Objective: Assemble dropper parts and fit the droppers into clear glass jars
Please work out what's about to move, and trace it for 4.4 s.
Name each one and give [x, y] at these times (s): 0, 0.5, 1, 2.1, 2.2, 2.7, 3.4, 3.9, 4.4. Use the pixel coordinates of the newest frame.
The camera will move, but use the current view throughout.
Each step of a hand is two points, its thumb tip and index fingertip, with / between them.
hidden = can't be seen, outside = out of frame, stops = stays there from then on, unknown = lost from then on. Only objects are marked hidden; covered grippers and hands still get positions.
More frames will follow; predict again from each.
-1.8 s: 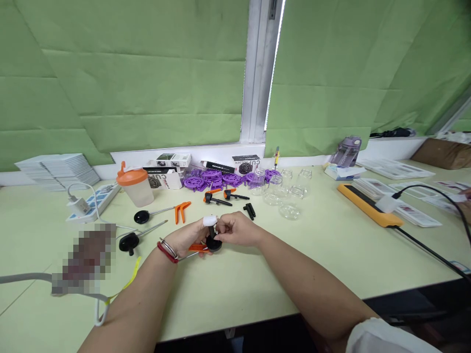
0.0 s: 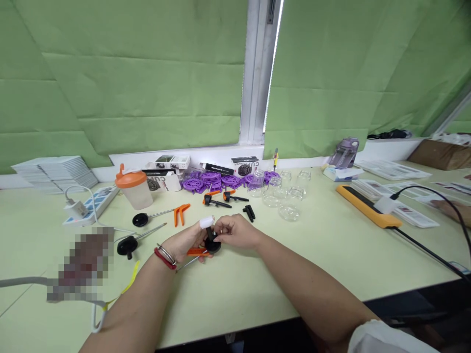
black dropper pump with orange lever: [212, 243] [211, 213] [212, 200] [188, 199] stops
black dropper cap with tube: [141, 220] [141, 220] [141, 220] [141, 220] [141, 220] [142, 217] [143, 213] [185, 197] [193, 197]
orange plastic lever: [183, 211] [183, 211] [183, 211] [183, 211] [183, 211] [178, 213] [193, 214] [232, 192] [232, 194]
left hand: [213, 217]/[222, 236] [189, 200]/[212, 203] [218, 223]/[202, 198] [168, 215]/[164, 207] [166, 215]/[163, 207] [147, 217]/[142, 213] [150, 219]/[151, 218] [185, 210]/[191, 204] [193, 210]/[197, 206]
right hand: [216, 241]/[218, 237] [211, 227]/[215, 237] [212, 226]/[217, 233] [201, 205]/[200, 206] [203, 206]/[202, 207] [177, 223]/[183, 223] [196, 217]/[199, 222] [235, 203]/[237, 205] [233, 204]/[233, 206]

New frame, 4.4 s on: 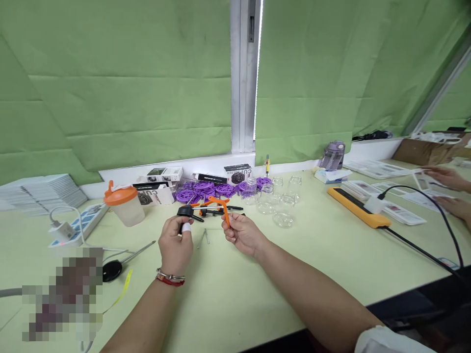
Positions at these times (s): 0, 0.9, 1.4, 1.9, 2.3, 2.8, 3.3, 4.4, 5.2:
black dropper cap with tube: [185, 212] [190, 211] [203, 218] [205, 227] [202, 230] [199, 235] [180, 228] [207, 238] [218, 247]
orange plastic lever: [224, 206] [227, 204] [219, 212] [215, 218] [212, 223] [209, 228] [189, 218] [215, 231] [220, 241]
thin metal rod: [207, 236] [207, 236] hidden hidden hidden hidden [206, 236] [224, 225] hidden
left hand: [185, 225]/[190, 220] [192, 226]/[197, 219] [206, 229]/[202, 228] [208, 234]/[206, 215] [207, 242]/[206, 214] [193, 221]/[205, 218] [176, 219]/[185, 213] [204, 227]/[214, 223] [218, 234]/[224, 238]
right hand: [225, 216]/[226, 218] [228, 218]/[229, 216] [223, 221]/[223, 223] [221, 221]/[220, 228] [220, 223]/[219, 226] [215, 225]/[214, 230] [215, 249]/[212, 252] [229, 218]/[227, 216] [219, 232]/[217, 233]

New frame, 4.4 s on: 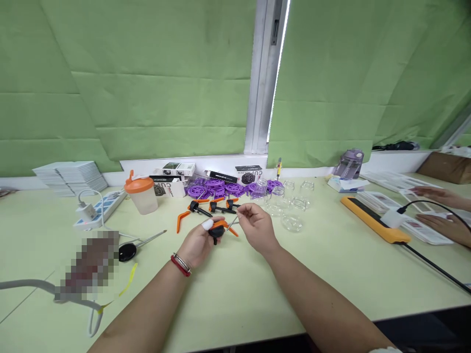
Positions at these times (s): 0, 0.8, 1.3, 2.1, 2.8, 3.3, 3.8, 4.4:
black dropper cap with tube: [216, 231] [227, 241] [220, 239] [215, 226] [216, 239] [210, 236] [208, 234] [207, 230]
orange plastic lever: [224, 226] [229, 235] [223, 235] [214, 218] [219, 222] [212, 218] stops
black plastic spout: [254, 219] [254, 219] [254, 219] [254, 219] [254, 219] [252, 215] [256, 212] [226, 231]
left hand: [215, 220]/[224, 218] [227, 228]/[233, 233] [221, 223]/[226, 226] [213, 219]/[219, 217] [226, 228]/[222, 233] [218, 224]/[214, 226] stops
right hand: [240, 214]/[238, 212] [228, 227]/[226, 227] [223, 240]/[214, 235] [220, 236]/[219, 235] [226, 243]/[223, 249] [253, 215]/[252, 215] [259, 219]/[259, 218] [235, 233]/[229, 234]

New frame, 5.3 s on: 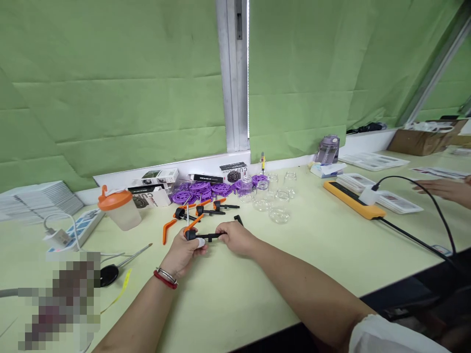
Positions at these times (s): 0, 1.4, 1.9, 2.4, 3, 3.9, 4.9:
black dropper cap with tube: [191, 234] [190, 218] [196, 217] [200, 224] [201, 232] [206, 260] [207, 259]
orange plastic lever: [194, 224] [192, 229] hidden hidden hidden [189, 272] [189, 271]
black plastic spout: [211, 236] [208, 234] [209, 239] [210, 241] [208, 247] [202, 250] [201, 249]
left hand: [206, 241]/[196, 230] [213, 244]/[185, 206] [218, 250]/[196, 209] [218, 249]/[201, 212] [215, 255]/[203, 215] [204, 241]/[212, 243] [205, 239]/[216, 242]
right hand: [221, 237]/[215, 238] [207, 236]/[209, 240] [206, 239]/[208, 244] [206, 240]/[207, 245] [225, 224]/[222, 223] [230, 223]/[231, 228] [222, 224]/[219, 224]

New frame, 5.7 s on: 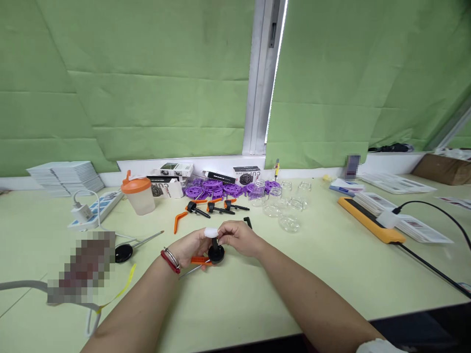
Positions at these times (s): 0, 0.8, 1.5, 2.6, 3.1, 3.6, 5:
right hand: [218, 242]/[217, 242] [217, 246]/[218, 242] [216, 248]/[219, 242] [217, 255]/[222, 240] stops

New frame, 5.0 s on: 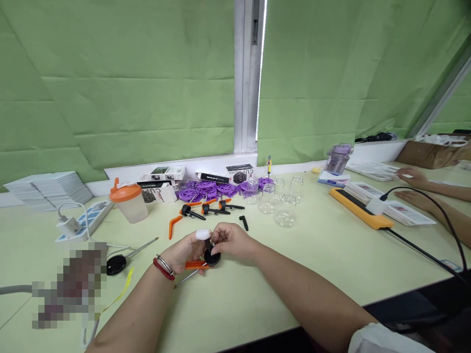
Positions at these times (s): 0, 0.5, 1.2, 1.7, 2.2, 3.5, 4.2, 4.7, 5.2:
black dropper cap with tube: [212, 256] [212, 256] [205, 223] [203, 212] [196, 228] [163, 215] [171, 216] [177, 217] [171, 216]
orange plastic lever: [194, 264] [195, 265] [207, 240] [207, 204] [202, 218] [166, 206] [171, 209] [175, 211] [175, 212]
black plastic spout: [208, 244] [207, 244] [187, 222] [213, 227] [213, 233] [173, 216] [181, 218] [187, 219] [185, 219]
left hand: [213, 231]/[222, 241] [210, 229]/[221, 242] [179, 216]/[205, 212] [214, 233]/[196, 210] [206, 221]/[203, 225] [166, 209]/[163, 209] unknown
right hand: [211, 255]/[217, 241] [209, 253]/[216, 241] [215, 231]/[214, 242] [213, 236]/[215, 245] [220, 235]/[220, 240] [216, 245]/[215, 240] stops

